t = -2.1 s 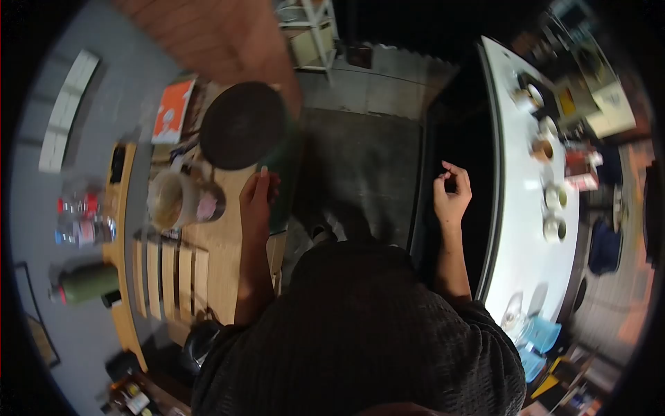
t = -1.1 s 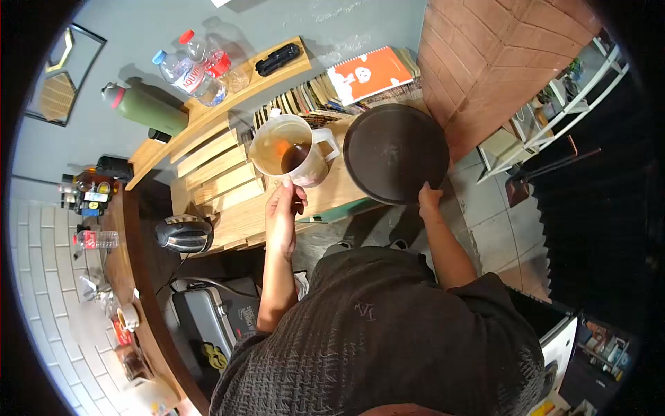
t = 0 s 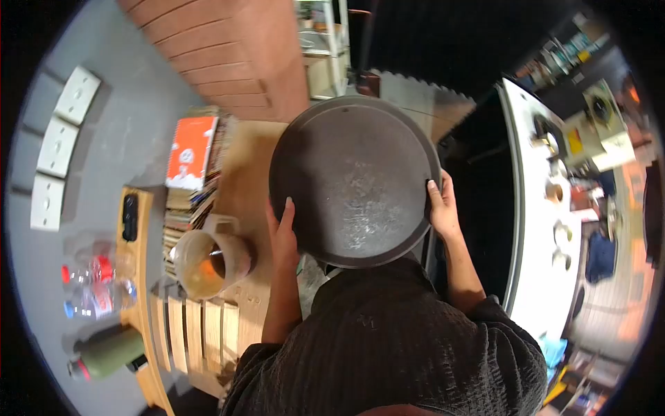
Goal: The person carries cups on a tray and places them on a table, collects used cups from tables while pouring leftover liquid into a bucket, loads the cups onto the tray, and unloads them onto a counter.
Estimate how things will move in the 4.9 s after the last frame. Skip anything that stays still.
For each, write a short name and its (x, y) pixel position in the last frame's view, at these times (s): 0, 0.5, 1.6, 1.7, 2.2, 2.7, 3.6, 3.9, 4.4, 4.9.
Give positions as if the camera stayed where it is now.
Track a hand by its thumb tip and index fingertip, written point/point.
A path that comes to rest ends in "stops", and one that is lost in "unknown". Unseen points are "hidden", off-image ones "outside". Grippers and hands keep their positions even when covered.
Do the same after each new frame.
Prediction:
round dark serving tray: (354, 181) (468, 216) (525, 237) (526, 237) (531, 236) (531, 237) (534, 237) (536, 235) (538, 236) (549, 244)
white mug of light green tea: (561, 235) (561, 235) (561, 235) (561, 235) (561, 235) (564, 234) (556, 235) (562, 251) stops
white mug of dark green tea: (560, 262) (560, 262) (560, 262) (560, 262) (560, 262) (560, 262) (560, 262) (560, 262) (562, 262) (563, 283)
left hand: (289, 200)/(273, 190) (439, 199)/(423, 181) (529, 204)/(519, 193) (528, 205)/(519, 194) (523, 204)/(517, 194) (512, 210)/(509, 199) (511, 211)/(504, 199) (512, 211)/(505, 199) (510, 211)/(507, 199) (523, 218)/(520, 207)
right hand: (432, 182)/(429, 171) (515, 258)/(517, 245) (538, 282)/(539, 280) (537, 282)/(538, 281) (555, 253)/(557, 257) (563, 230)/(558, 227) (552, 243)/(546, 242) (558, 256)/(551, 263) (564, 263)/(560, 257) (564, 290)/(558, 286)

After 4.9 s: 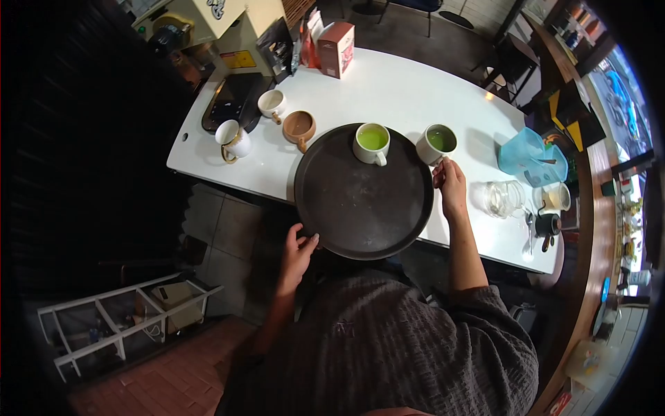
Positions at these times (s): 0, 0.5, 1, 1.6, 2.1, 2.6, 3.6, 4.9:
round dark serving tray: (364, 191) (374, 177) (374, 177) (376, 174) (376, 176) (363, 213) (140, 294) (110, 129)
white mug of light green tea: (371, 144) (371, 144) (371, 144) (371, 144) (371, 144) (388, 152) (105, 270) (101, 107)
white mug of dark green tea: (436, 145) (403, 178) (364, 185) (360, 187) (360, 187) (349, 237) (152, 309) (110, 135)
left hand: (318, 235)/(306, 224) (319, 211)/(308, 199) (305, 210)/(307, 203) (321, 200)/(307, 199) (326, 203)/(306, 203) (303, 251)/(282, 252) (145, 322)/(140, 324) (106, 135)/(107, 131)
right hand: (447, 157)/(437, 168) (420, 195)/(410, 206) (382, 198)/(378, 211) (425, 147)/(432, 145) (425, 144)/(425, 138) (437, 164)/(434, 157) (150, 228)/(153, 223) (133, 109)/(141, 106)

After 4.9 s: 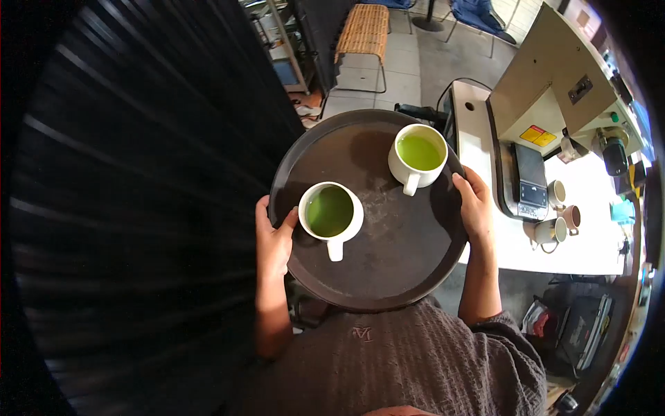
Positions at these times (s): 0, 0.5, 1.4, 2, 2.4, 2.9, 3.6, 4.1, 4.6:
round dark serving tray: (370, 209) (414, 89) (431, 30) outside outside (488, 5) (532, 20) (551, 29) (572, 49)
white mug of light green tea: (418, 156) (464, 93) (468, 49) (465, 13) (473, 4) (512, 17) (549, 31) (565, 41) (583, 61)
white mug of dark green tea: (330, 213) (377, 85) (414, 22) outside outside (479, 3) (524, 17) (545, 27) (563, 42)
left hand: (296, 208)/(281, 195) (360, 69)/(353, 60) (412, 14)/(415, 14) outside outside outside (516, 11)/(519, 15) (538, 20)/(541, 24) (558, 32)/(559, 36)
right hand: (456, 176)/(451, 167) (486, 125)/(487, 127) (472, 70)/(478, 78) (474, 28)/(475, 33) (482, 20)/(483, 22) (520, 32)/(521, 35) (555, 41)/(556, 45) (569, 49)/(569, 52) (589, 59)/(593, 60)

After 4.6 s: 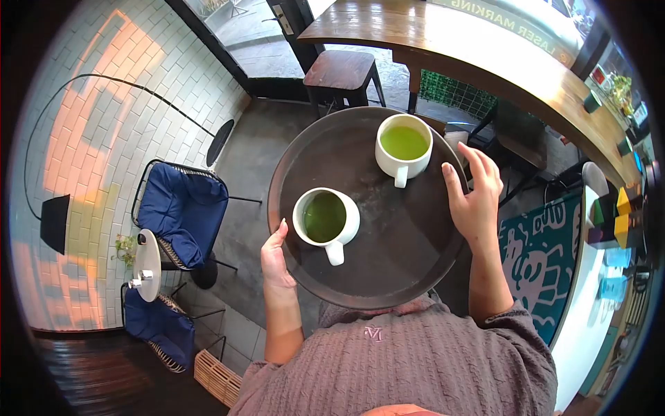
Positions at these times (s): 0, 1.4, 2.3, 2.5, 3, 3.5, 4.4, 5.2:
round dark serving tray: (368, 207) (296, 77) (283, 84) (283, 85) (279, 81) (282, 58) (369, 66) (375, 73)
white mug of light green tea: (403, 147) outside (343, 7) stops
white mug of dark green tea: (326, 219) (270, 101) (257, 109) (257, 110) (257, 103) (269, 62) (462, 18) (477, 31)
left hand: (280, 221)/(293, 216) (244, 99)/(255, 95) (232, 111)/(243, 104) (231, 112)/(241, 105) (227, 105)/(237, 101) (237, 74)/(252, 68) (303, 63)/(316, 65) (317, 75)/(321, 78)
right hand: (451, 167)/(464, 146) outside/(340, 1) (345, 8)/(344, 14) (346, 7)/(344, 14) (338, 3)/(348, 6) (266, 56)/(266, 64) (471, 14)/(465, 21) (484, 28)/(479, 33)

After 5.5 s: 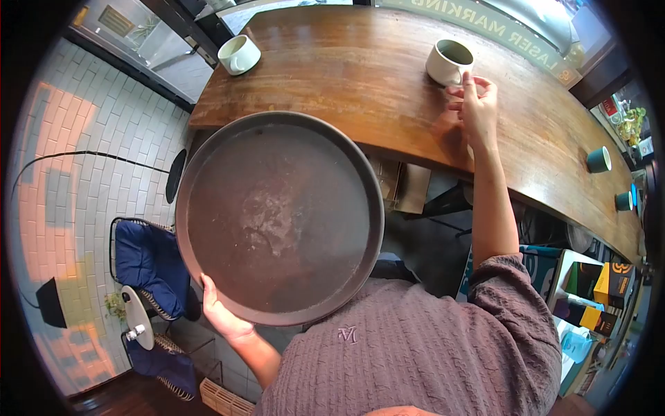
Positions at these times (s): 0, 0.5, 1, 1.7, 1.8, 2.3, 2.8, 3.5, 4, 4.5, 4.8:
round dark serving tray: (279, 218) (355, 296) (400, 348) (519, 312) (523, 318) (455, 332) (314, 337) (244, 295) (255, 271) (245, 265) (228, 265)
small teal cup: (597, 160) (597, 160) (597, 160) (600, 160) (598, 156) (610, 164) (420, 231) (270, 184) (284, 158) (274, 180) (281, 188)
left hand: (204, 277)/(216, 257) (241, 291)/(262, 272) (293, 337)/(310, 309) (450, 340)/(441, 345) (465, 342)/(456, 355) (403, 355)/(404, 369) (284, 350)/(293, 358) (221, 315)/(228, 318) (219, 295)/(227, 299) (214, 299)/(221, 293) (202, 306)/(211, 298)
right hand: (466, 72)/(466, 80) (465, 266)/(449, 254) (496, 348)/(489, 332) (595, 167)/(608, 166) (592, 158)/(602, 155) (604, 171)/(610, 159) (398, 260)/(404, 222) (259, 188)/(270, 175) (281, 150)/(275, 156) (266, 180)/(272, 173) (271, 192)/(275, 178)

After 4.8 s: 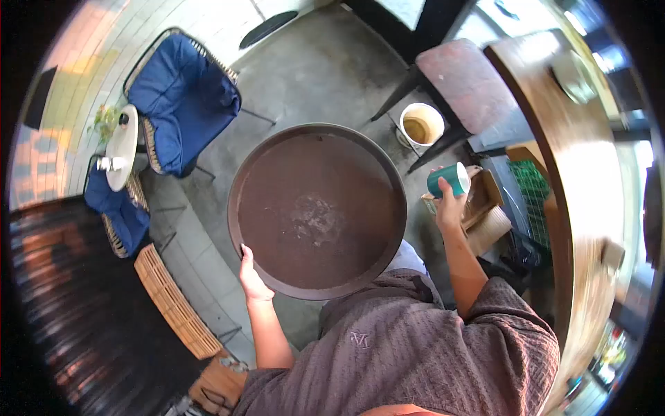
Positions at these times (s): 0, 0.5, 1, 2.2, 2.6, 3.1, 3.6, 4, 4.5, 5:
round dark serving tray: (317, 211) (455, 331) (555, 375) (580, 358) (581, 360) (581, 357) (584, 352) (584, 352) (584, 352) hidden
small teal cup: (448, 181) (504, 371) outside (606, 339) (605, 338) (605, 338) (605, 338) (605, 338) (605, 338) hidden
small teal cup: (571, 395) (571, 395) (571, 395) (571, 395) (571, 395) (571, 395) hidden (555, 411) (436, 261) (414, 132)
left hand: (244, 246)/(257, 234) (354, 323)/(380, 308) (559, 365)/(560, 358) (592, 338)/(594, 330) (595, 340)/(595, 334) (596, 336)/(595, 329) (580, 361)/(584, 350) (432, 387)/(439, 376) (246, 355)/(260, 348) (268, 243)/(273, 239)
right hand: (441, 179)/(453, 167) (499, 362)/(512, 360) outside (601, 347)/(610, 339) (592, 391)/(587, 395) (576, 387)/(569, 397) unknown

